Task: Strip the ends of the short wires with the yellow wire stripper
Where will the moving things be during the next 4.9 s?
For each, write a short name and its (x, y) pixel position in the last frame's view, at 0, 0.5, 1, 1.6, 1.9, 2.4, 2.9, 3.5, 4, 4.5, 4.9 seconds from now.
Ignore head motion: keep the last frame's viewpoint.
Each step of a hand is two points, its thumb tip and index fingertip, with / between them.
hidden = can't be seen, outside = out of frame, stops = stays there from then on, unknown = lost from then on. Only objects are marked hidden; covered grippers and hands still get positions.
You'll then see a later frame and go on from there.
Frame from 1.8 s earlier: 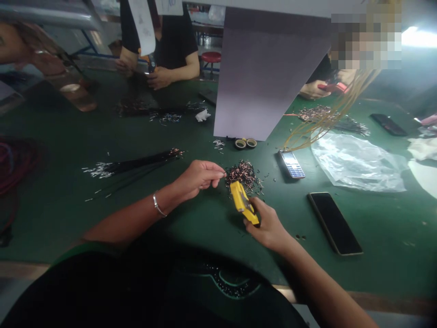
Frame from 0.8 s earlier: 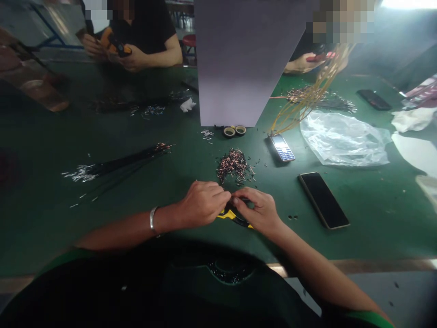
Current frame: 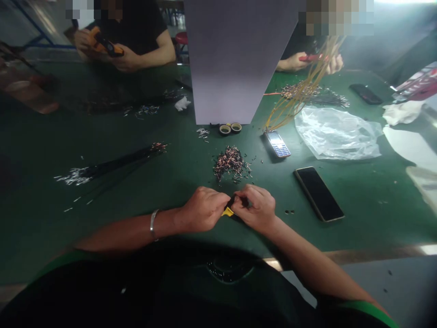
yellow and black wire stripper: (230, 210) (230, 210) (230, 210) (230, 210) (230, 210) (220, 208) (233, 193) (242, 179) (246, 185) (241, 190) (242, 193)
short black wire: (232, 197) (231, 194) (231, 195) (231, 189) (232, 189) (216, 173) (206, 161) (211, 164) (215, 170) (215, 174) (215, 174)
left hand: (222, 201)/(225, 209) (222, 196)/(226, 201) (223, 197)/(226, 205) (221, 192)/(224, 195) (224, 193)/(228, 199) (215, 175)/(217, 178) (207, 161)/(206, 163) (209, 168)/(211, 168) (210, 171)/(216, 173) (211, 175)/(217, 179) (211, 175)/(217, 180)
right hand: (239, 197)/(235, 202) (244, 194)/(239, 198) (241, 193)/(238, 197) (240, 188)/(240, 190) (238, 188)/(237, 190) (225, 215)/(220, 200) (237, 194)/(234, 184) (244, 200)/(234, 181) (246, 210)/(232, 187) (240, 214)/(227, 193) (238, 214)/(228, 196)

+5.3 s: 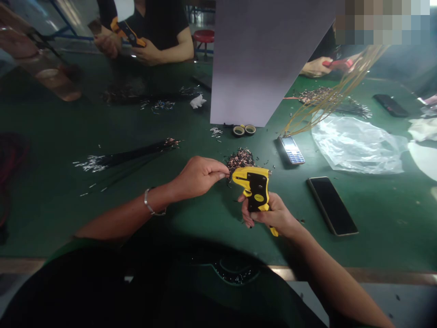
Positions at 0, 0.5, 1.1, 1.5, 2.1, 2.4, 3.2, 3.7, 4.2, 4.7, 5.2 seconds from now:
yellow and black wire stripper: (259, 197) (252, 197) (252, 194) (253, 197) (252, 196) (258, 192) (237, 212) stops
short black wire: (229, 174) (227, 170) (227, 171) (228, 172) (227, 170) (223, 164) (227, 173) (239, 195) (241, 199) stops
left hand: (226, 174)/(231, 179) (221, 169)/(228, 174) (223, 170)/(227, 175) (222, 172)/(227, 175) (222, 170)/(226, 174) (219, 165)/(223, 168) (223, 173)/(222, 182) (231, 198)/(227, 204) (232, 200)/(236, 208) (234, 201)/(237, 210) (235, 200)/(238, 206)
right hand: (250, 217)/(242, 202) (241, 215)/(243, 209) (242, 213)/(243, 207) (241, 214)/(243, 210) (242, 214)/(243, 208) (246, 207)/(244, 196) (242, 197)/(238, 193) (245, 197)/(238, 199) (248, 198)/(243, 201) (253, 195)/(247, 199) (255, 194)/(250, 197)

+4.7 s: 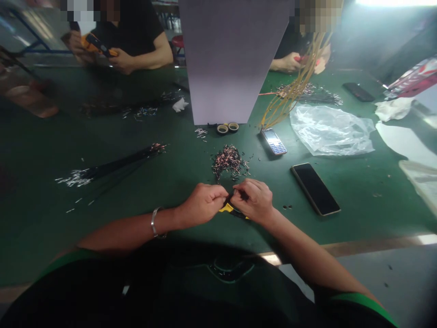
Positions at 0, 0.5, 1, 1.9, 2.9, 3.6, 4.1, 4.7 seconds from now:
yellow and black wire stripper: (229, 208) (229, 208) (229, 208) (225, 198) (245, 192) (239, 193) stops
short black wire: (229, 194) (230, 194) (230, 192) (212, 165) (216, 170) stops
left hand: (221, 197)/(226, 205) (222, 195)/(226, 201) (223, 195)/(226, 200) (212, 167)/(213, 169) (212, 170)/(218, 175) (209, 172)/(217, 180) stops
right hand: (239, 189)/(234, 193) (241, 188)/(236, 191) (244, 184)/(239, 187) (231, 206)/(229, 194) (251, 215)/(231, 199) (234, 208)/(228, 200) (232, 206)/(229, 199) (231, 207)/(231, 202)

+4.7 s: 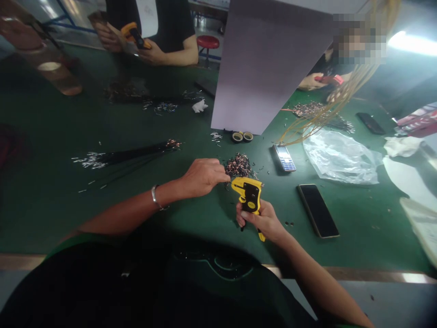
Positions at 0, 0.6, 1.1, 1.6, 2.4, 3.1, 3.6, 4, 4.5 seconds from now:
yellow and black wire stripper: (251, 203) (248, 201) (246, 200) (261, 195) (258, 194) (237, 209) stops
short black wire: (230, 179) (229, 177) (229, 176) (225, 170) (224, 171) (228, 177) (234, 181) (227, 175) (224, 171)
right hand: (240, 214)/(239, 209) (236, 210)/(239, 206) (233, 206)/(237, 202) (247, 205)/(248, 193) (248, 204)/(246, 196) (241, 195)/(238, 186) (241, 185)/(234, 186) (252, 176)/(248, 164) (241, 217)/(238, 204)

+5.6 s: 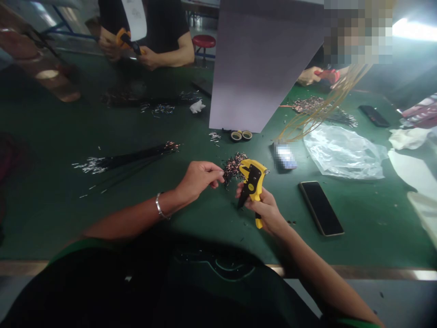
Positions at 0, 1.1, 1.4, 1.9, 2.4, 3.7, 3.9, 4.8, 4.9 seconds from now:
yellow and black wire stripper: (253, 187) (241, 185) (239, 186) (239, 186) (238, 186) (251, 186) (247, 190) (243, 194) (243, 194)
short black wire: (224, 173) (229, 182) (229, 183) (231, 184) (230, 187) (225, 170) (225, 172) (223, 175) (223, 175)
left hand: (223, 174)/(224, 176) (229, 183)/(230, 188) (230, 184)/(229, 190) (231, 187)/(232, 190) (232, 189)/(224, 195) (223, 173)/(225, 172) (223, 173)/(225, 173) (222, 178)/(223, 179) (221, 178)/(222, 179)
right hand: (246, 205)/(241, 187) (235, 204)/(232, 196) (234, 203)/(231, 197) (235, 202)/(234, 198) (236, 201)/(238, 200) (245, 204)/(237, 193) (242, 210)/(234, 197) (238, 212)/(234, 204) (237, 211)/(236, 204)

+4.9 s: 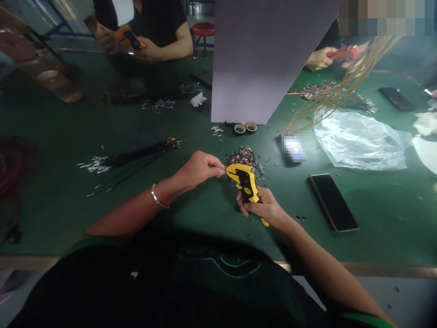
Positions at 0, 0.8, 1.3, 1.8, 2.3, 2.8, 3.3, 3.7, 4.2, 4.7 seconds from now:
yellow and black wire stripper: (248, 190) (249, 188) (248, 191) (248, 192) (246, 191) (250, 187) (253, 185) (253, 183) (271, 176) (268, 178)
short black wire: (226, 170) (225, 168) (225, 168) (226, 169) (226, 168) (223, 165) (227, 163) (224, 159) (239, 185) (235, 179)
left hand: (224, 173)/(225, 174) (222, 169)/(224, 169) (223, 170)/(225, 170) (223, 170)/(225, 171) (224, 170)/(226, 170) (224, 168)/(225, 168) (224, 166)/(225, 165) (222, 163)/(224, 162) (236, 185)/(240, 189) (230, 179)/(233, 184)
right hand: (242, 207)/(240, 200) (247, 209)/(240, 198) (244, 211)/(239, 202) (242, 209)/(239, 201) (239, 206)/(239, 201) (243, 205)/(242, 197) (245, 205)/(239, 191) (245, 202)/(240, 189) (252, 192)/(254, 185) (249, 194)/(251, 187)

